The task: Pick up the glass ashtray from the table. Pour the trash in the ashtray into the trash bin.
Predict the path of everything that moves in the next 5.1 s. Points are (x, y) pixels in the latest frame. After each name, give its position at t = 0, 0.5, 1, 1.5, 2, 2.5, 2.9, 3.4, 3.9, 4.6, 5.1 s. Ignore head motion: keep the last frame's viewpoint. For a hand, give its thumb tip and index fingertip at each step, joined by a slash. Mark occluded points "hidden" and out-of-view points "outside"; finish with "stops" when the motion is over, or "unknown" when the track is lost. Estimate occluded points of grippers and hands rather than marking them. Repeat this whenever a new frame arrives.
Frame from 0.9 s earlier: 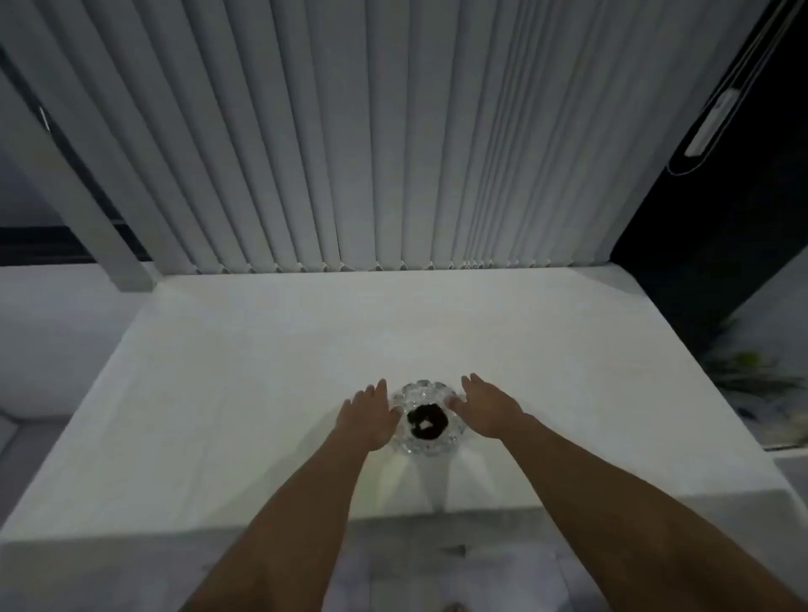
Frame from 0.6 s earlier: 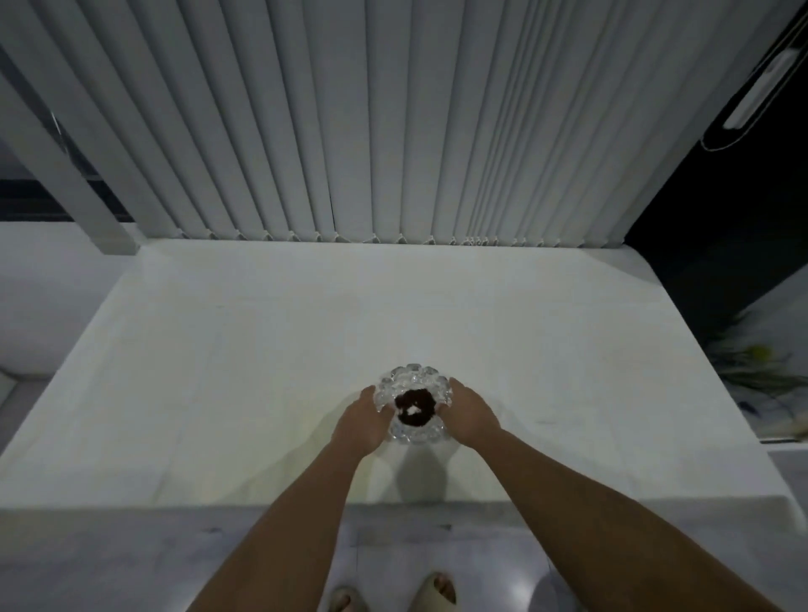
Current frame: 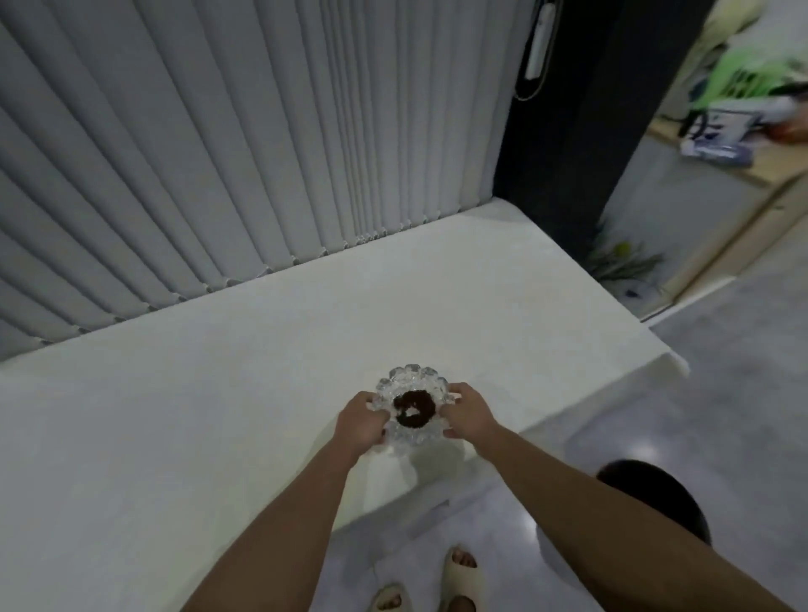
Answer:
clear scalloped glass ashtray: (413, 404) (629, 475) (761, 557) (676, 519) (680, 508) (669, 512) (670, 507) (666, 511) (668, 531) (649, 533) (634, 532)
left hand: (384, 417)/(383, 403) (595, 460)/(600, 447) (734, 540)/(733, 522) (657, 504)/(660, 492) (649, 493)/(668, 484) (641, 495)/(663, 491) (642, 489)/(662, 485) (641, 493)/(665, 492) (627, 479)/(631, 459) (609, 477)/(622, 464) (608, 477)/(619, 461)
right hand: (440, 413)/(441, 396) (654, 508)/(651, 491) (793, 590)/(789, 574) (695, 536)/(699, 530) (699, 533)/(709, 524) (687, 535)/(694, 525) (686, 531)/(695, 521) (677, 531)/(697, 514) (680, 555)/(689, 536) (659, 557)/(670, 536) (649, 558)/(656, 534)

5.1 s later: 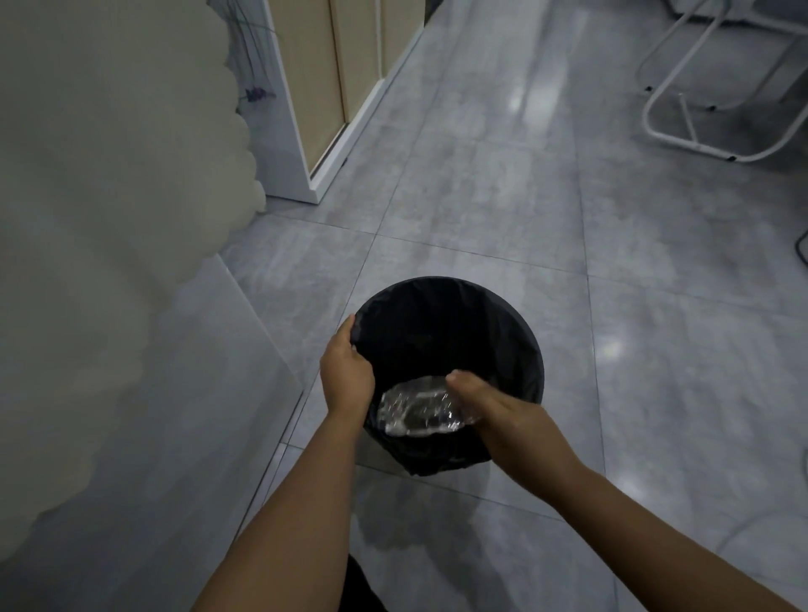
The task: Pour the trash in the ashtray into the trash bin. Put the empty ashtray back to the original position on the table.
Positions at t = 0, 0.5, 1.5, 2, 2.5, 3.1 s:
clear scalloped glass ashtray: (425, 406) (459, 324) hidden hidden hidden hidden
left hand: (347, 353)/(348, 314) (407, 302)/(392, 283) unknown
right hand: (469, 424)/(450, 377) (485, 338)/(479, 331) unknown

